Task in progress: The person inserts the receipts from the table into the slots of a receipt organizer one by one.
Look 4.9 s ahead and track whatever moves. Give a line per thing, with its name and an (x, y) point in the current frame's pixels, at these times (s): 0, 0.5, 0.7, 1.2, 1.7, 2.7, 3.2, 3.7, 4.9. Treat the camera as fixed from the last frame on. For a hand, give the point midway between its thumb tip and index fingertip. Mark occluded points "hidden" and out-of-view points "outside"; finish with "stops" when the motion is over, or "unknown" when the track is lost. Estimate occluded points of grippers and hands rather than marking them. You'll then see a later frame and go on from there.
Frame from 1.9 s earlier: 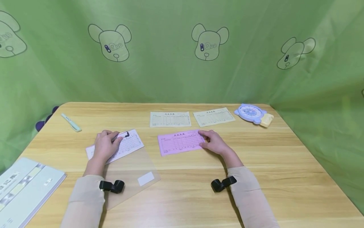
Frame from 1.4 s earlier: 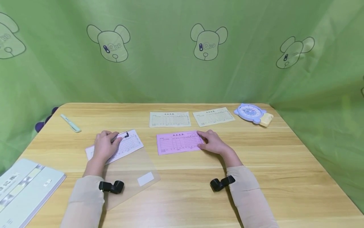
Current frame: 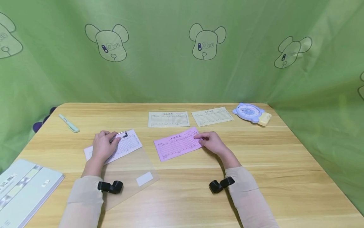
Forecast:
pink receipt: (177, 144) (176, 139) (171, 137) (154, 142) (137, 150) (122, 153) (119, 152) (116, 148) (117, 146)
right hand: (206, 139) (206, 136) (202, 135) (184, 136) (168, 142) (148, 145) (148, 145) (147, 142) (150, 143)

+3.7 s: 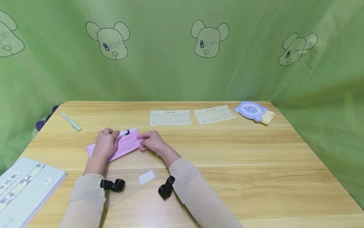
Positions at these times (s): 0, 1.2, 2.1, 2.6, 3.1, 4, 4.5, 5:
right hand: (149, 141) (152, 142) (184, 130) (212, 117) (227, 108) (233, 111) (235, 120) (234, 118)

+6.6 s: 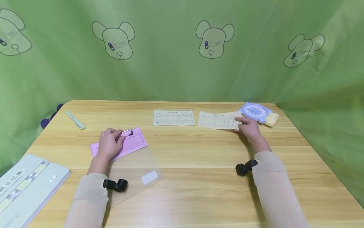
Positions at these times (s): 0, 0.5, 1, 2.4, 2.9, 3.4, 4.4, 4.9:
pale yellow receipt: (220, 120) (205, 115) (172, 128) (128, 151) (125, 150) (124, 150) (121, 144) (121, 144)
right hand: (246, 122) (232, 118) (202, 125) (157, 144) (153, 144) (153, 145) (151, 140) (150, 139)

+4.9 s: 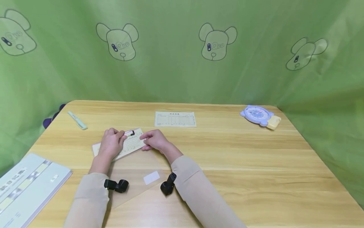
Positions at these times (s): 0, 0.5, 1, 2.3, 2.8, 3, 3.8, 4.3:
right hand: (152, 140) (151, 140) (163, 135) (201, 115) (198, 117) (199, 118) (203, 119) (203, 123)

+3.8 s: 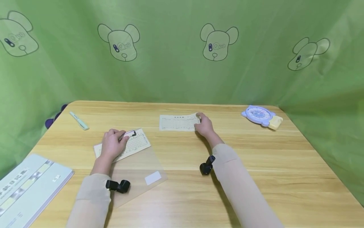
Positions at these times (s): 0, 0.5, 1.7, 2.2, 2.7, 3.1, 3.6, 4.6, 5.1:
pale yellow receipt: (180, 123) (179, 122) (152, 145) (149, 148) (136, 149) (131, 150) (128, 149) (124, 145) (124, 144)
right hand: (204, 120) (205, 123) (182, 137) (178, 139) (167, 143) (158, 144) (156, 144) (153, 139) (153, 139)

